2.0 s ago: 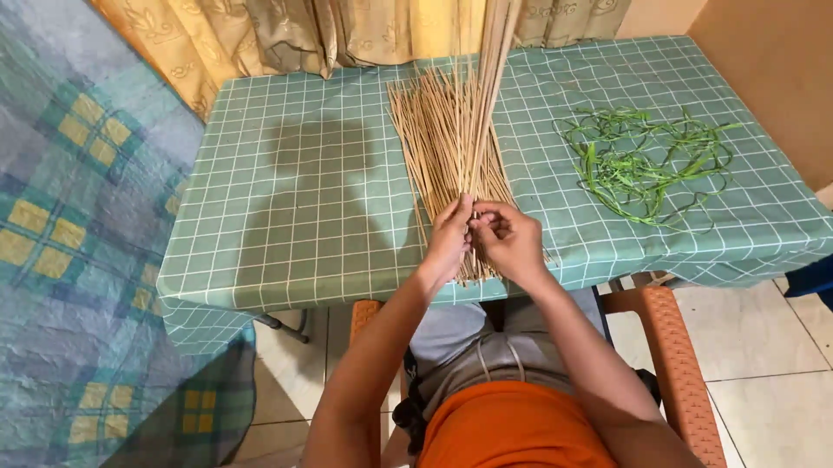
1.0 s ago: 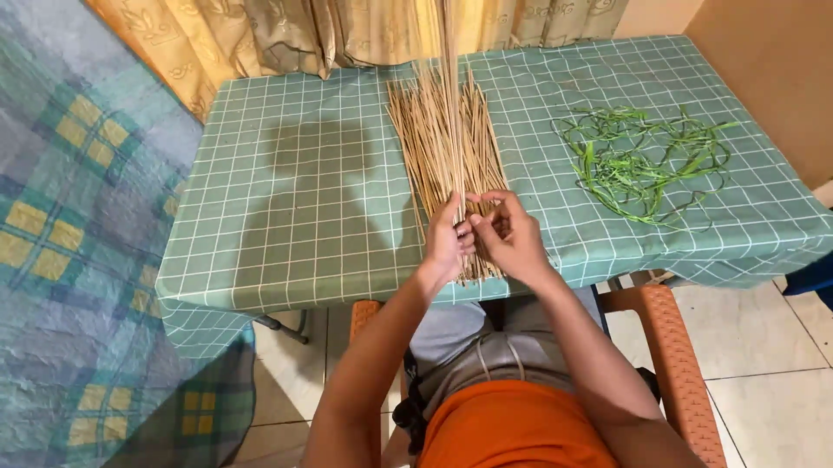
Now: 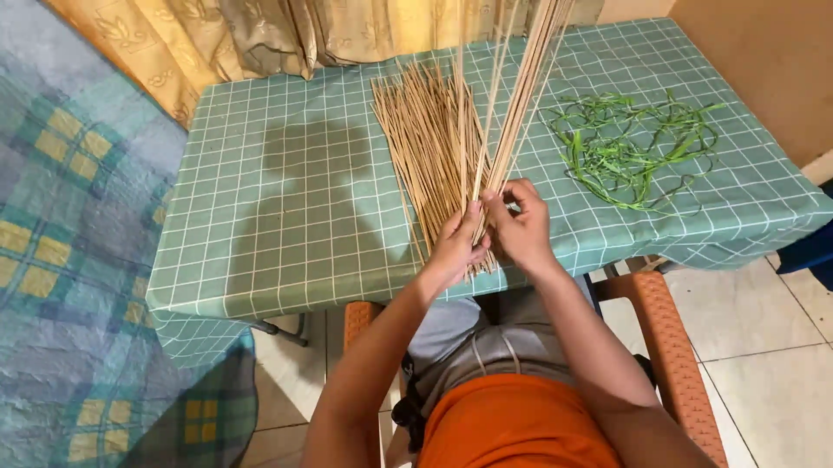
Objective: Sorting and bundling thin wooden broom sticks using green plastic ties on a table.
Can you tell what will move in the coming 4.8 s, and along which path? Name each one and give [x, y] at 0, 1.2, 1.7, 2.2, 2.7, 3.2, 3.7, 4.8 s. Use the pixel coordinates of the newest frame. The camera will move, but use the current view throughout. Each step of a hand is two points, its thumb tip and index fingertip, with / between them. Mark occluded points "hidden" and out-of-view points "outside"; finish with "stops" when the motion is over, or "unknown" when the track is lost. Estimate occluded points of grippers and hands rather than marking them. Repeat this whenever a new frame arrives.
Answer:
bundle of thin wooden sticks: [513, 104] [518, 105] [521, 105] [525, 107] [527, 107] [530, 108] [521, 108] [512, 114]
left hand: [478, 201]/[494, 217] [473, 203]/[488, 199] [473, 204]/[488, 203] [473, 204]/[490, 203] [470, 203]/[487, 201] [465, 199]/[487, 200] stops
right hand: [496, 192]/[491, 195] [495, 192]/[488, 191] [497, 190]/[492, 196] [500, 193]/[495, 197] [500, 194]/[494, 197] [497, 197]/[492, 197] [497, 195]/[494, 197] [502, 198]/[503, 184]

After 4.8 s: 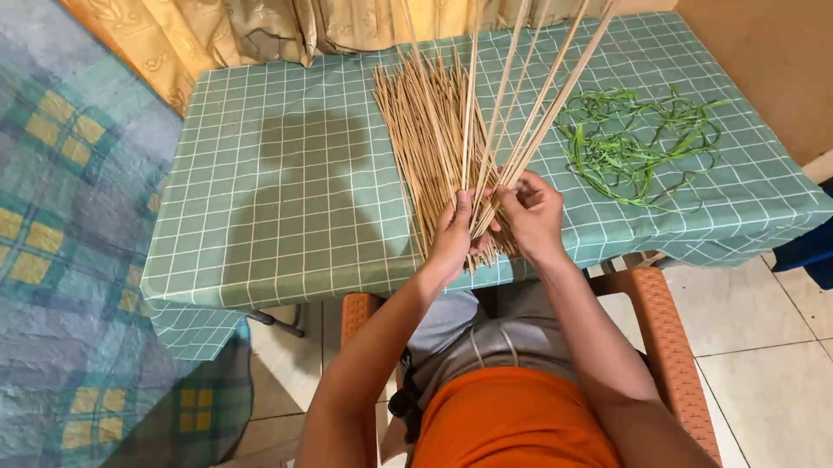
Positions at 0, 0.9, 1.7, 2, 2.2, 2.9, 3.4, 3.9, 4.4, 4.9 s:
bundle of thin wooden sticks: [515, 107] [514, 107] [432, 96] [473, 94] [470, 93] [400, 94] [411, 97] [433, 96] [463, 93] [456, 104]
thin wooden stick: hidden hidden hidden hidden hidden hidden hidden [498, 143] [494, 88] hidden
left hand: [462, 191]/[488, 193] [456, 191]/[483, 192] [438, 175]/[467, 189] [453, 180]/[475, 202] [464, 189]/[483, 192] [405, 169]/[426, 200] [414, 172]/[435, 202] [432, 178]/[456, 197] [459, 189]/[482, 200] [460, 178]/[464, 198]
right hand: [503, 193]/[505, 178] [500, 193]/[503, 176] [446, 161]/[449, 150] [459, 161]/[453, 156] [457, 157]/[450, 171] [518, 177]/[512, 178] [486, 203]/[490, 172] [493, 171]/[510, 132] [468, 177]/[483, 151] [468, 187]/[466, 156]

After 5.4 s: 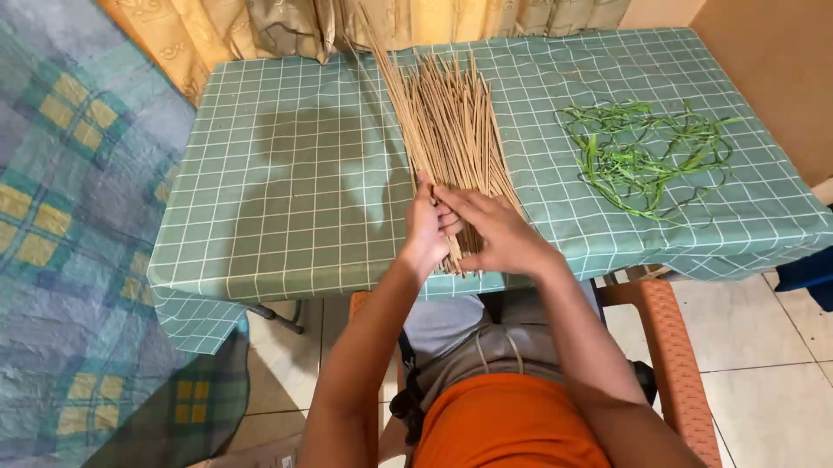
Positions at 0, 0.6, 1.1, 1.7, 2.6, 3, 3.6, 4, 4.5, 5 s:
bundle of thin wooden sticks: [406, 124] [415, 115] [431, 120] [421, 112] [430, 102] [445, 99] [459, 99] [447, 102] [430, 113] [426, 112]
thin wooden stick: hidden hidden hidden hidden [503, 156] [499, 127] [467, 140] hidden hidden hidden
left hand: [423, 171]/[436, 200] [428, 174]/[448, 201] [441, 179]/[459, 198] [422, 170]/[441, 205] [430, 174]/[447, 204] [447, 176]/[462, 204] [463, 180]/[476, 196] [459, 177]/[473, 199] [445, 169]/[457, 199] [427, 172]/[454, 204]
right hand: [459, 268]/[438, 191] [461, 256]/[454, 184] [461, 270]/[450, 175] [456, 245]/[443, 191] [516, 189]/[521, 158] [503, 185]/[517, 148] [468, 209]/[484, 188] [468, 226]/[482, 195] [472, 279]/[468, 226] [460, 257]/[478, 239]

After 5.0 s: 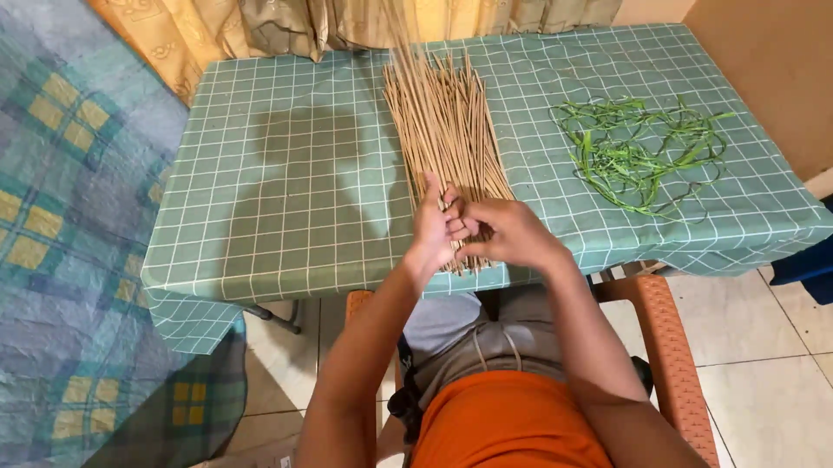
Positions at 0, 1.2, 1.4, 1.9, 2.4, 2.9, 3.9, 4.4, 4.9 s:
bundle of thin wooden sticks: [422, 107] [428, 103] [430, 102] [436, 98] [454, 100] [437, 96] [525, 98] [410, 91] [445, 95]
thin wooden stick: hidden hidden [495, 148] [510, 126] [463, 120] hidden hidden hidden hidden
left hand: [423, 168]/[451, 200] [431, 170]/[452, 202] [432, 170]/[451, 204] [437, 174]/[457, 205] [459, 177]/[471, 196] [462, 171]/[460, 196] [486, 199]/[491, 224] [419, 169]/[432, 199] [435, 172]/[450, 202]
right hand: [457, 252]/[475, 235] [470, 223]/[488, 179] [476, 221]/[496, 167] [510, 181]/[523, 142] [463, 215]/[471, 166] [469, 199]/[482, 190] [491, 183]/[513, 143] [474, 214]/[489, 211] [483, 215]/[490, 216]

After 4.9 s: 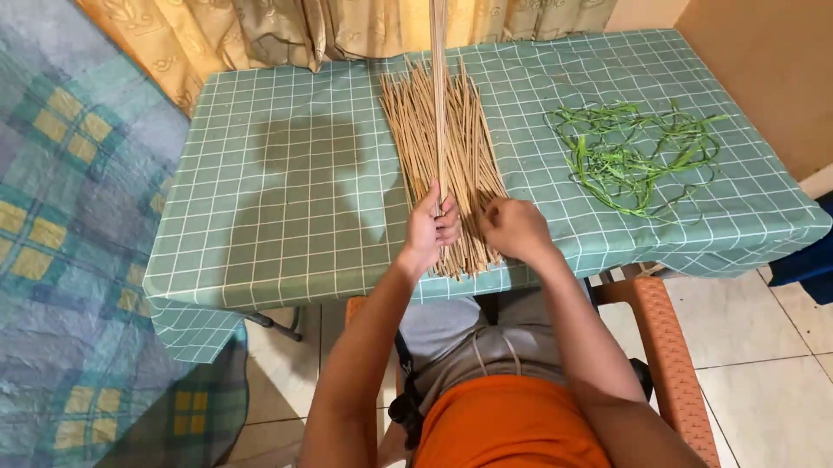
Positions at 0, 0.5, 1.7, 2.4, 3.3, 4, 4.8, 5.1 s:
bundle of thin wooden sticks: [440, 104] [437, 104] [525, 114] [430, 105] [434, 106] [455, 106] [512, 120] [497, 115]
thin wooden stick: hidden [503, 117] [550, 98] hidden hidden hidden hidden hidden
left hand: [431, 178]/[447, 208] [431, 179]/[446, 209] [490, 212]/[499, 226] [424, 177]/[450, 177] [417, 183]/[457, 201] [472, 186]/[474, 212] [485, 205]/[499, 229] [468, 190]/[486, 213]
right hand: [480, 220]/[487, 221] [515, 183]/[512, 161] [502, 182]/[518, 151] [473, 208]/[486, 222] [517, 181]/[511, 183] [461, 220]/[462, 222] [506, 142]/[494, 132] [494, 156]/[483, 148]

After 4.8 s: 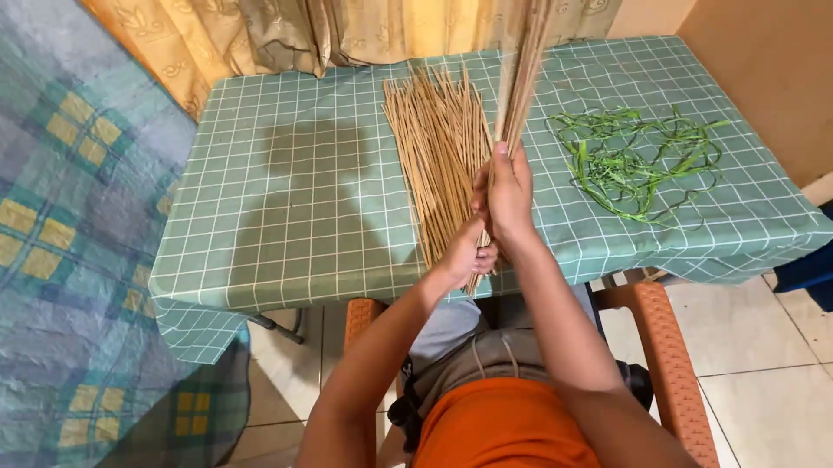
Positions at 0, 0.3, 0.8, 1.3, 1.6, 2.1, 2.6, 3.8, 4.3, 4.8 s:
bundle of thin wooden sticks: [513, 124] [498, 118] [439, 116] [423, 113] [446, 111] [440, 116] [391, 134] [428, 117] [447, 101] [448, 104]
thin wooden stick: hidden hidden hidden [488, 137] [456, 124] hidden hidden hidden hidden hidden
very thin wooden stick: hidden hidden [355, 266] [355, 266] [355, 266] [355, 266] [356, 251] [544, 118] [473, 121] hidden
left hand: [486, 208]/[500, 232] [470, 192]/[487, 215] [432, 179]/[455, 205] [420, 181]/[445, 204] [446, 180]/[475, 200] [462, 189]/[461, 206] [417, 169]/[428, 195] [451, 185]/[460, 205] [454, 189]/[466, 212] [464, 192]/[462, 215]
right hand: [507, 145]/[496, 135] [495, 159]/[484, 151] [477, 221]/[487, 221] [511, 193]/[505, 193] [478, 196]/[474, 195] [458, 214]/[462, 214] [454, 263]/[453, 256] [539, 179]/[559, 181] [484, 209]/[479, 208] [466, 238]/[464, 242]

